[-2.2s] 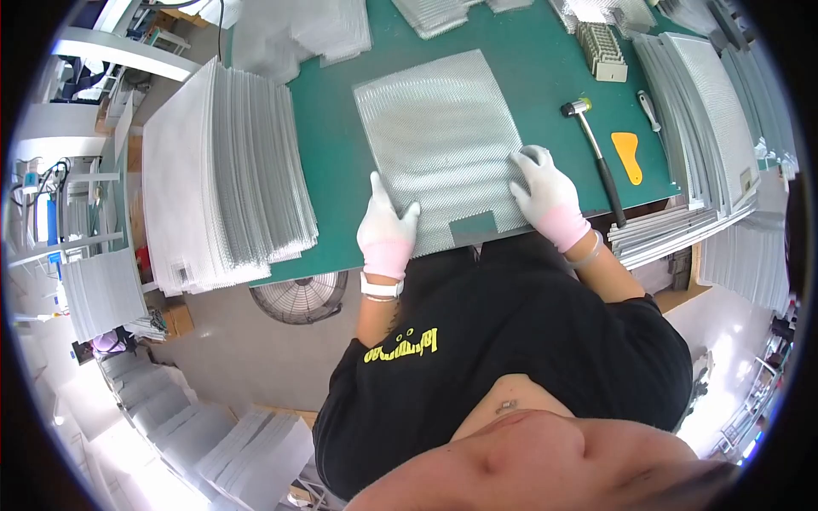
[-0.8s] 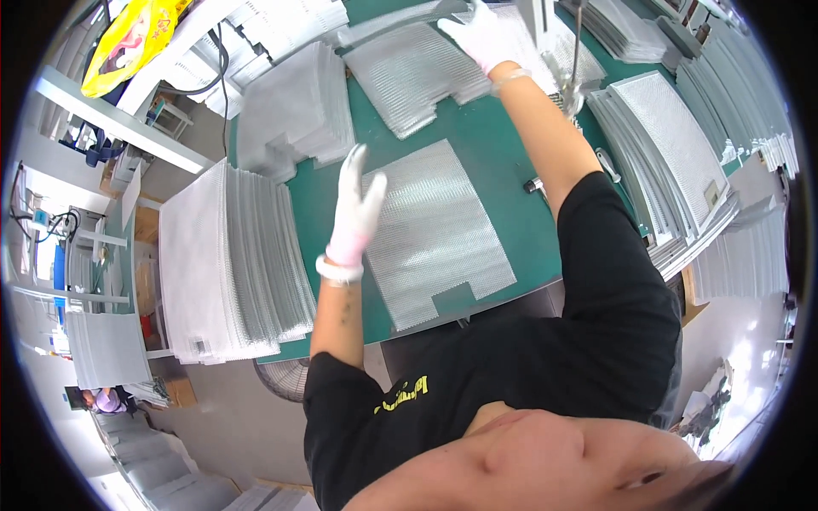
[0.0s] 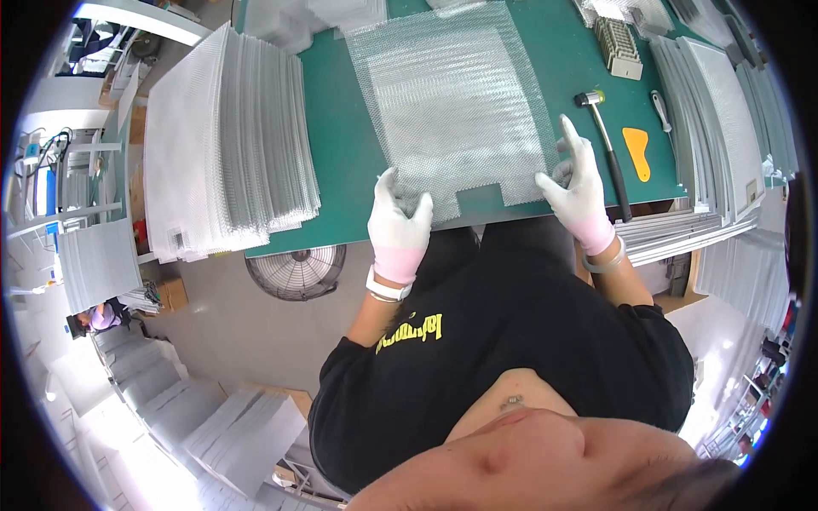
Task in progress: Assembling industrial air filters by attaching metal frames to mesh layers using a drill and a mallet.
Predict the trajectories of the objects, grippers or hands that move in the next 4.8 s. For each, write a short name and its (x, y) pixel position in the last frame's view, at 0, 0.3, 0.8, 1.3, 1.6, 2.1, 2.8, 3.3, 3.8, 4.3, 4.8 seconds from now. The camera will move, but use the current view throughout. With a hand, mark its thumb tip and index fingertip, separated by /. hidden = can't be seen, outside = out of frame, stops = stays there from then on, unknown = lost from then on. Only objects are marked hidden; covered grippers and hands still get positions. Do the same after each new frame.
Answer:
thin notched mesh sheet: (450, 109) (452, 121) (454, 126) (450, 129) (450, 129) (450, 129) (450, 129) (450, 129) (450, 129) hidden hidden
fine gray mesh sheet: outside outside outside outside outside outside outside outside outside (450, 108) (453, 126)
left hand: (427, 195)/(389, 170) (424, 195)/(386, 171) (425, 197)/(387, 171) (423, 194)/(391, 155) (431, 192)/(410, 154) (395, 202)/(359, 166) (382, 206)/(353, 176) (386, 157)/(376, 125) (351, 176)/(348, 146) (422, 183)/(376, 150) (426, 182)/(385, 148)
right hand: (542, 178)/(563, 118) (536, 182)/(550, 126) (532, 183)/(543, 134) (524, 131)/(524, 99) outside outside outside outside outside (537, 165)/(535, 124) (521, 160)/(525, 125)

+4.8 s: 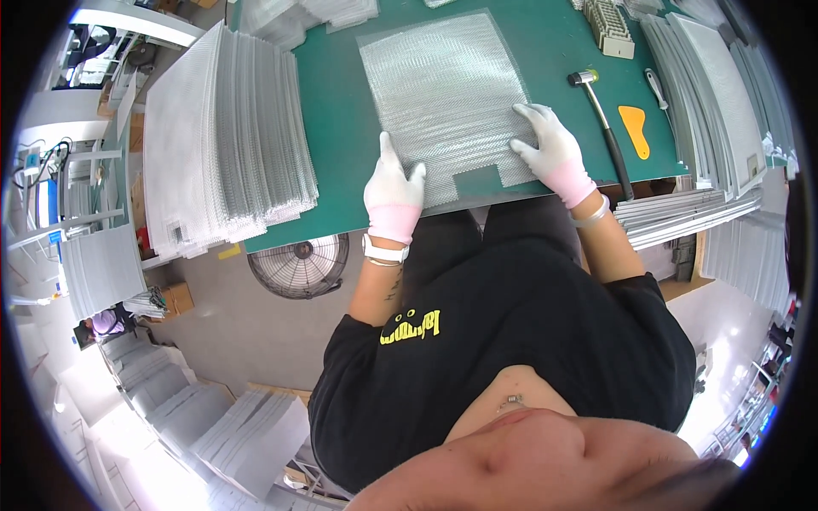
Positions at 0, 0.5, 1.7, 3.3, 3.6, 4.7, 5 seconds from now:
notched silver mesh layer stack: (450, 115) (450, 115) (450, 115) (459, 122) (469, 129) (465, 145) (465, 145)
thin notched mesh sheet: outside outside (509, 19) (460, 122) (471, 131) (465, 145) (465, 145)
gray-green plastic latch: (616, 47) (616, 47) (616, 47) (609, 40) (632, 50) (482, 231) (481, 228)
left hand: (423, 168)/(381, 136) (418, 169)/(378, 137) (469, 119)/(458, 82) (436, 182)/(425, 138) (471, 253)/(473, 237) (475, 220)/(482, 225) (470, 219)/(481, 222)
right hand: (517, 141)/(519, 105) (515, 145)/(517, 110) (521, 83)/(568, 21) (616, 49)/(614, 32) (629, 55)/(637, 50) (509, 202)/(500, 208) (509, 201)/(501, 207)

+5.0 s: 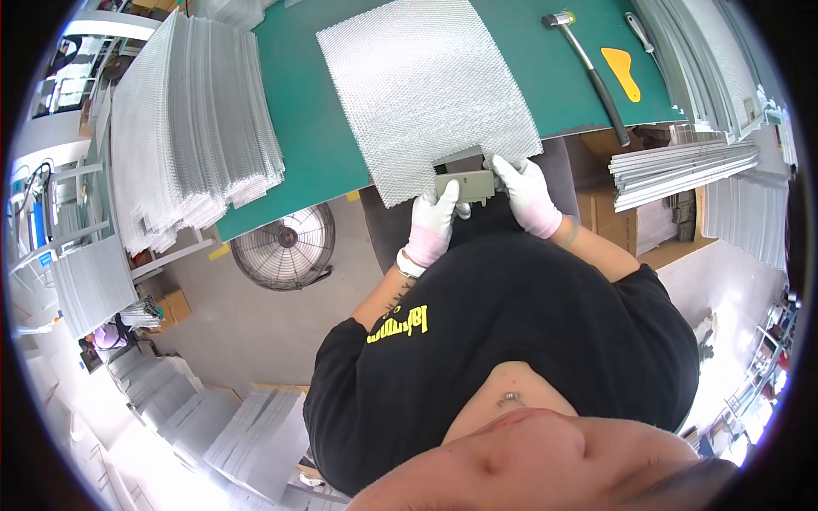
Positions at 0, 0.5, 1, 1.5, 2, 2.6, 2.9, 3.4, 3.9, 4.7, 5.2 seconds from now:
notched silver mesh layer stack: (428, 95) (428, 95) (465, 114) (466, 116) (466, 120) (446, 55) (446, 55) (446, 55) (446, 55) (443, 47) (453, 65)
gray-green plastic latch: (464, 187) (470, 178) (523, 181) (528, 175) (529, 176) (472, 114) (472, 114) (472, 114) (472, 114) (442, 101) (429, 128)
aluminum frame strip: hidden hidden hidden hidden (691, 167) (696, 166) (691, 213) (682, 443) (565, 382) (517, 281) (613, 188)
left hand: (452, 180)/(465, 184) (470, 176)/(476, 160) (519, 158)/(523, 116) (512, 159)/(517, 117) (510, 163)/(518, 124) (513, 232)/(528, 213) (536, 197)/(545, 177) (213, 268)/(237, 274) (336, 214)/(358, 212) (388, 51)/(345, 35) (484, 124)/(503, 113)
right hand: (494, 158)/(486, 166) (479, 176)/(465, 178) (534, 157)/(521, 162) (519, 157)/(508, 161) (520, 146)/(505, 154) (612, 163)/(613, 159) (503, 244)/(499, 230) (722, 175)/(708, 155) (746, 89)/(724, 69) (513, 50)/(512, 30) (541, 144)/(553, 98)

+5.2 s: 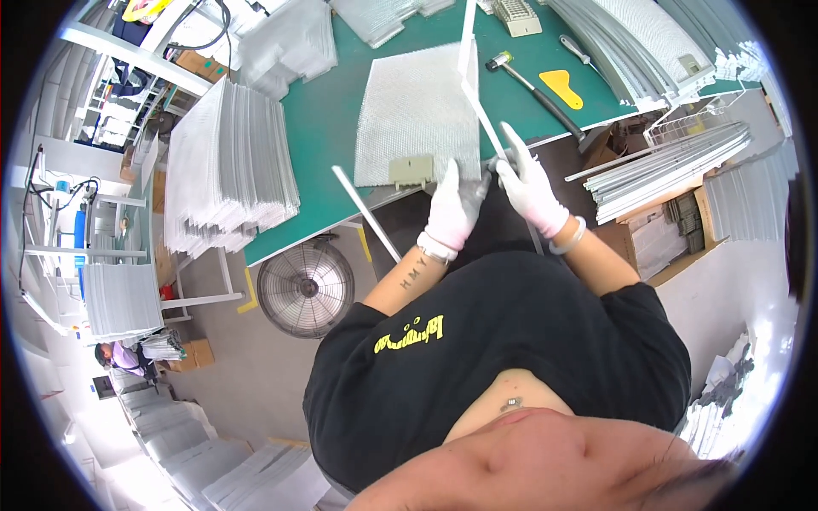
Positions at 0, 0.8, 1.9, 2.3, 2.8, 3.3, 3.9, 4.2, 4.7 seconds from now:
notched silver mesh layer stack: (419, 115) (418, 89) (410, 91) (416, 95) (407, 99) (346, 83) outside outside (329, 43)
gray-green plastic latch: (412, 170) (420, 124) (415, 125) (426, 130) (429, 133) (409, 160) (334, 57) (345, 67) (386, 130)
aluminum frame strip: (492, 141) (522, 186) (507, 176) (530, 211) (520, 225) (470, 234) (370, 179) (354, 165) (348, 147)
left hand: (449, 158)/(467, 147) (475, 106)/(472, 96) (468, 102)/(473, 98) (481, 133)/(488, 121) (352, 152)/(363, 136) (331, 213)/(300, 181) (261, 105)/(252, 99) (273, 119)/(263, 115) (301, 145)/(287, 125)
right hand: (497, 164)/(501, 124) (512, 173)/(509, 144) (502, 171)/(501, 142) (481, 102)/(481, 95) (479, 106)/(484, 108) (480, 116)/(472, 109) (406, 7)/outside (422, 18)/(414, 7) (433, 41)/(424, 21)

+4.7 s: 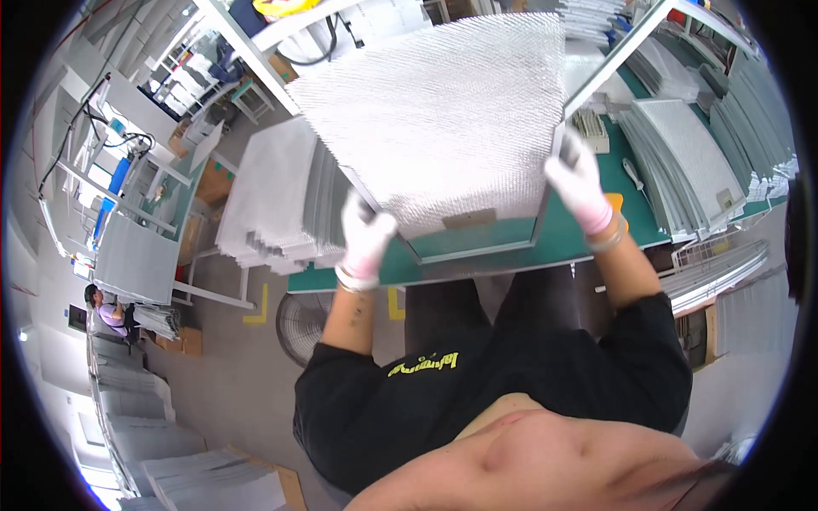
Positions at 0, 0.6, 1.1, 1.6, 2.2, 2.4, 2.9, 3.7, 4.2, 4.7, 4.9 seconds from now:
notched silver mesh layer stack: (447, 128) (448, 163) (463, 186) (492, 286) (503, 327) (502, 318) (501, 313) (465, 188) (449, 199) (440, 207) (437, 206)
gray-green plastic latch: (469, 220) (470, 230) (473, 242) (463, 233) (474, 250) (480, 244) (481, 237) (458, 213) (457, 233) (448, 244) (443, 248)
aluminum frame strip: (477, 252) (472, 243) (475, 248) (460, 230) (472, 242) (490, 229) (487, 227) (461, 216) (459, 238) (447, 249) (443, 253)
left hand: (392, 208)/(383, 185) (373, 207)/(367, 217) (398, 219)/(389, 200) (411, 325)/(448, 309) (420, 273)/(430, 258) (473, 261)/(483, 244) (469, 240)/(478, 230) (376, 212)/(372, 205) (381, 204)/(378, 196) (385, 196)/(335, 184) (380, 184)/(327, 179)
right hand: (535, 158)/(531, 136) (551, 150)/(560, 159) (539, 168)/(533, 152) (586, 265)/(585, 256) (597, 344)/(607, 324) (616, 345)/(595, 318) (607, 312)/(597, 289) (549, 150)/(611, 88) (540, 148)/(500, 135) (461, 169)/(430, 154) (452, 165)/(411, 150)

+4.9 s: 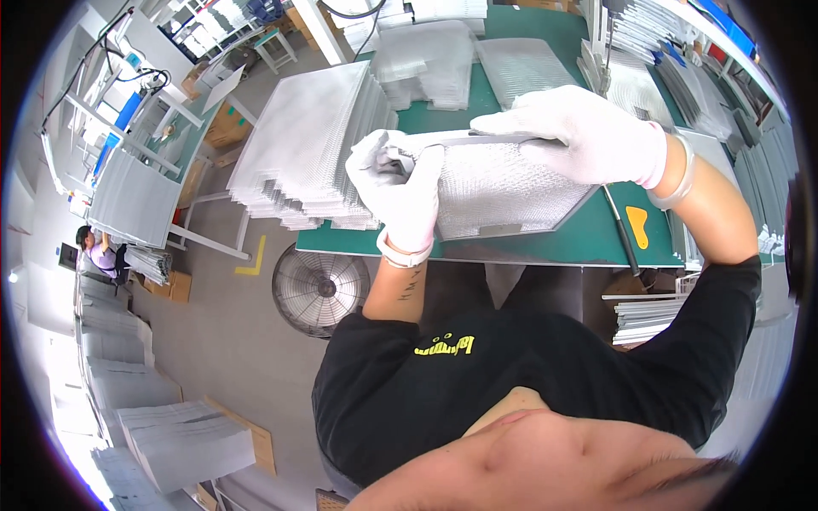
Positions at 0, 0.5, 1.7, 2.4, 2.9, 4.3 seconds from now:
notched silver mesh layer stack: (501, 187) (489, 179) (501, 197) (581, 157) (514, 140) (501, 134)
gray-green plastic latch: (500, 230) (496, 228) (515, 221) (483, 161) (463, 128) (461, 127)
aluminum frame strip: (498, 235) (494, 234) (514, 226) (577, 167) (518, 120) (502, 114)
mallet with black handle: (619, 222) (619, 222) (619, 222) (619, 222) (671, 190) (609, 203)
left hand: (438, 151)/(382, 134) (411, 144)/(392, 124) (429, 157)/(409, 142) (587, 124)/(618, 116) (606, 174)/(617, 133) (598, 147)/(597, 135)
right hand: (529, 149)/(489, 123) (533, 135)/(485, 115) (488, 158)/(478, 138) (660, 189)/(655, 176) (672, 220)/(671, 186) (619, 219)/(619, 194)

